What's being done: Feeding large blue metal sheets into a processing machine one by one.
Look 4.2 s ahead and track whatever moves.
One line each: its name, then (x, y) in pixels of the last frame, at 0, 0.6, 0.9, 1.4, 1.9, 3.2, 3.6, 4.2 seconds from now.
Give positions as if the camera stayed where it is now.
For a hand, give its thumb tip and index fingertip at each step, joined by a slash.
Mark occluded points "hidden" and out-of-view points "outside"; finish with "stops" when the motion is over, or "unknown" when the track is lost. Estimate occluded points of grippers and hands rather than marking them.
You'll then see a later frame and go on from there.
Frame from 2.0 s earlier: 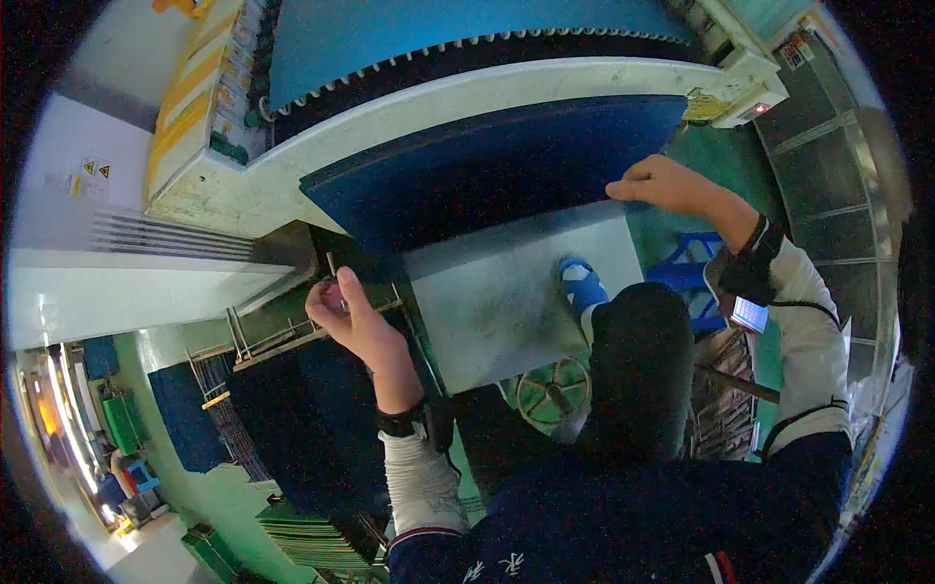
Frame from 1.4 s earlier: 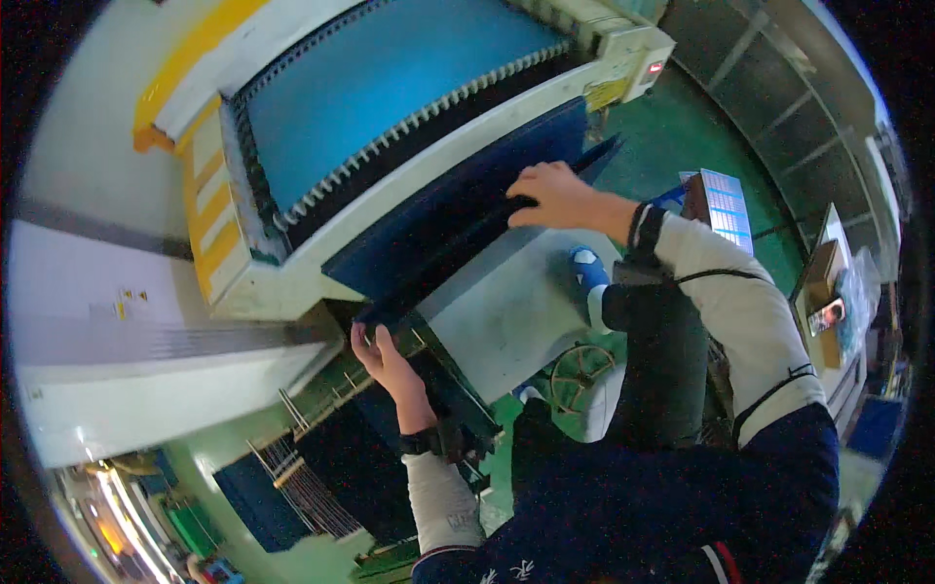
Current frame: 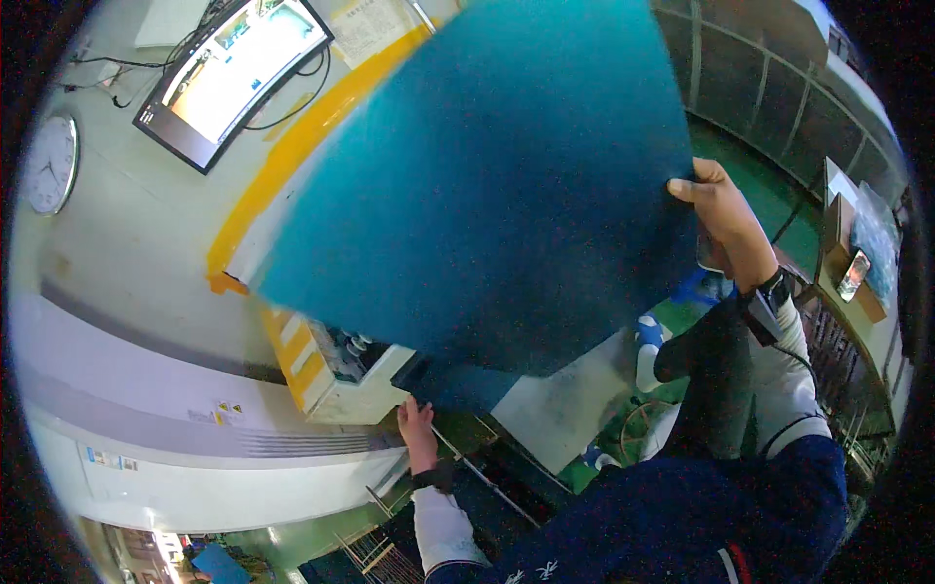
large blue metal sheet: (497, 197) (509, 267) (467, 266) (492, 277) (491, 270) (481, 260) (478, 262) (475, 251)
large blue metal sheet: (456, 383) (498, 359) (516, 349) (541, 334) stops
left hand: (408, 401)/(411, 401) (443, 425)/(441, 422) (436, 446)/(432, 441) (438, 438)/(431, 436) (437, 427)/(422, 425) (419, 423)/(404, 415) (422, 419)/(415, 410) (420, 425)/(418, 422)
right hand: (667, 185)/(660, 181) (581, 306)/(576, 306) (553, 320)/(550, 327) (524, 332)/(520, 335) (524, 322)/(519, 325) (512, 317)/(510, 319) (517, 310)/(515, 312) (515, 298)/(517, 300)

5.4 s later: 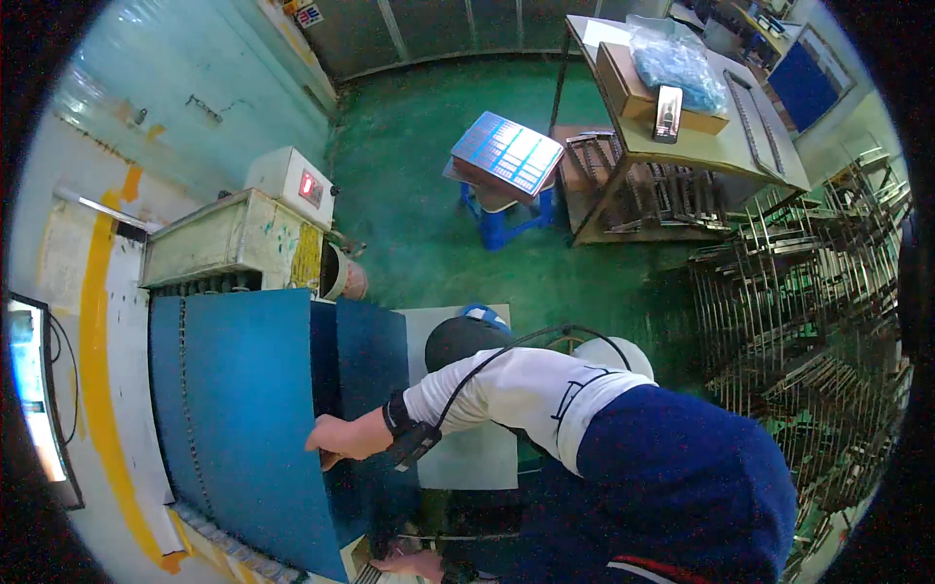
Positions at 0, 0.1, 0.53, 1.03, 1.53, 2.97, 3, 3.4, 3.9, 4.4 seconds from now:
large blue metal sheet: (256, 423) (252, 421) (249, 425) (230, 471) stops
large blue metal sheet: (373, 409) (372, 406) (375, 409) (375, 410) (388, 408) stops
right hand: (306, 448)/(309, 450) (307, 449)/(312, 454) (296, 450)/(304, 460) (353, 480)/(343, 469) (378, 446)/(370, 439) (386, 448)/(380, 443) stops

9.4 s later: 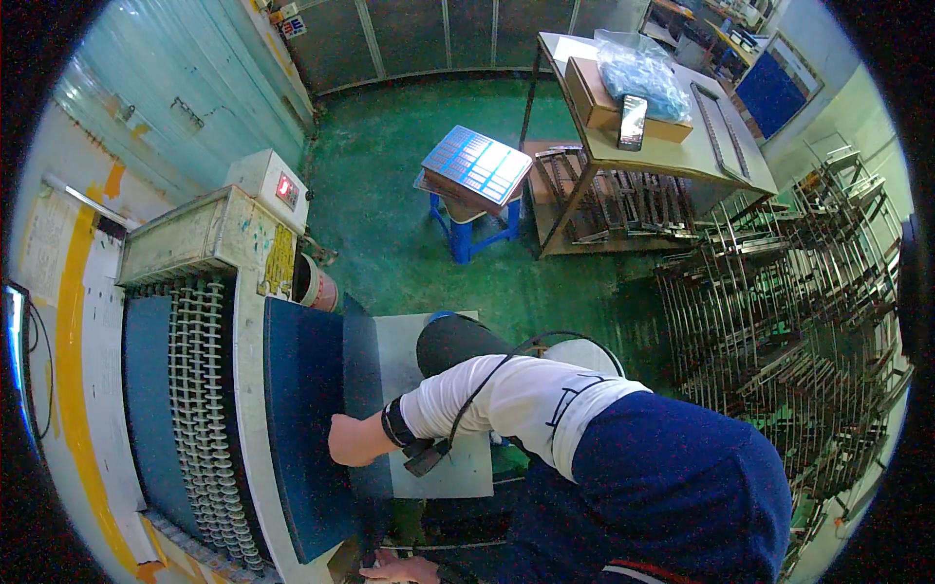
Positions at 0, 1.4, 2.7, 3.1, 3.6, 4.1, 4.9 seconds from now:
large blue metal sheet: (365, 415) (363, 415) (191, 404) (218, 428) (236, 444) (248, 409) (213, 423)
left hand: (370, 555)/(373, 548) (377, 558)/(381, 552) (420, 520)/(427, 512) (444, 520)/(447, 517) (449, 523)/(441, 521) (437, 518)/(445, 510) (413, 541)/(414, 535)
right hand: (360, 454)/(358, 449) (363, 455)/(359, 450) (292, 442)/(268, 435) (286, 466)/(274, 456) (296, 480)/(294, 483) (292, 435)/(296, 436) (257, 456)/(265, 459)

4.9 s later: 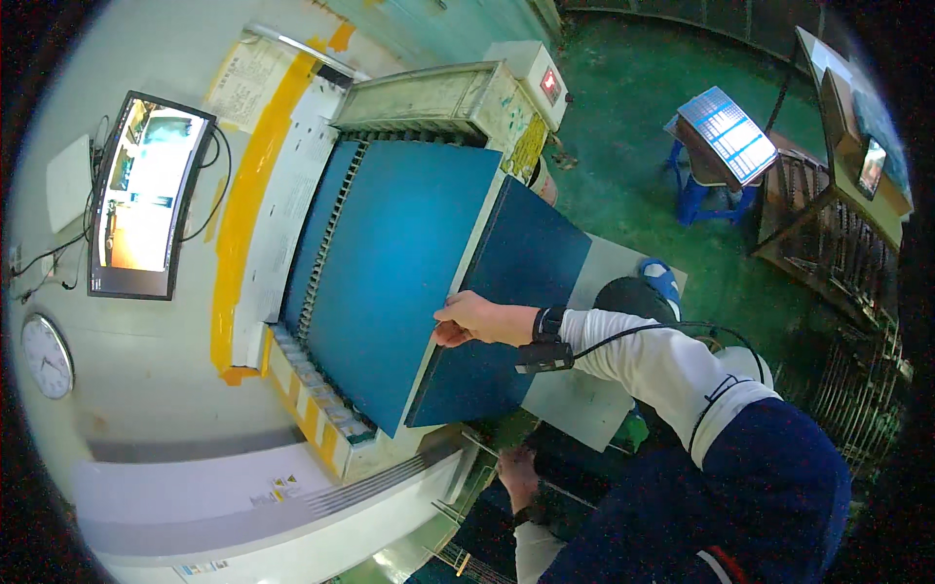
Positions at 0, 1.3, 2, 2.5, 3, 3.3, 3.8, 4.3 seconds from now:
large blue metal sheet: (397, 270) (361, 252) stops
large blue metal sheet: (504, 299) (504, 299) (504, 299) (504, 299) (504, 299) (504, 299) (495, 327) (504, 338)
left hand: (512, 452)/(517, 448) (422, 421)/(406, 415) (424, 403)/(413, 401) (429, 401)/(422, 402) (410, 421)/(413, 423) (422, 428)/(426, 432) (430, 432)/(433, 434) (444, 448)/(447, 446)
right hand: (434, 314)/(438, 320) (446, 318)/(448, 323) (483, 317)/(485, 320) (494, 324)/(496, 326) (518, 334)/(525, 332) (527, 323)/(506, 305) (510, 323)/(478, 303) (495, 328)/(482, 322)

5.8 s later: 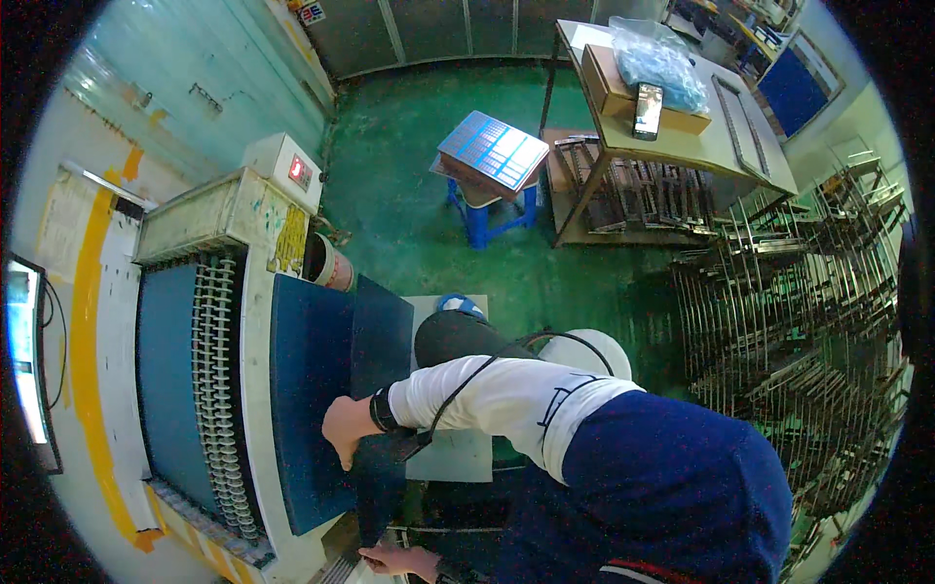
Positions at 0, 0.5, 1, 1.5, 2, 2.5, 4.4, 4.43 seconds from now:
large blue metal sheet: (380, 409) (381, 403) (379, 406) (378, 406) (371, 402) (290, 487) (251, 393) (251, 394)
right hand: (353, 466)/(353, 442) (354, 466)/(357, 443) (352, 471)/(357, 451) (350, 468)/(356, 442) (352, 430)/(349, 428) (283, 434)/(276, 412) (281, 426)/(288, 426) (281, 426)/(288, 426)

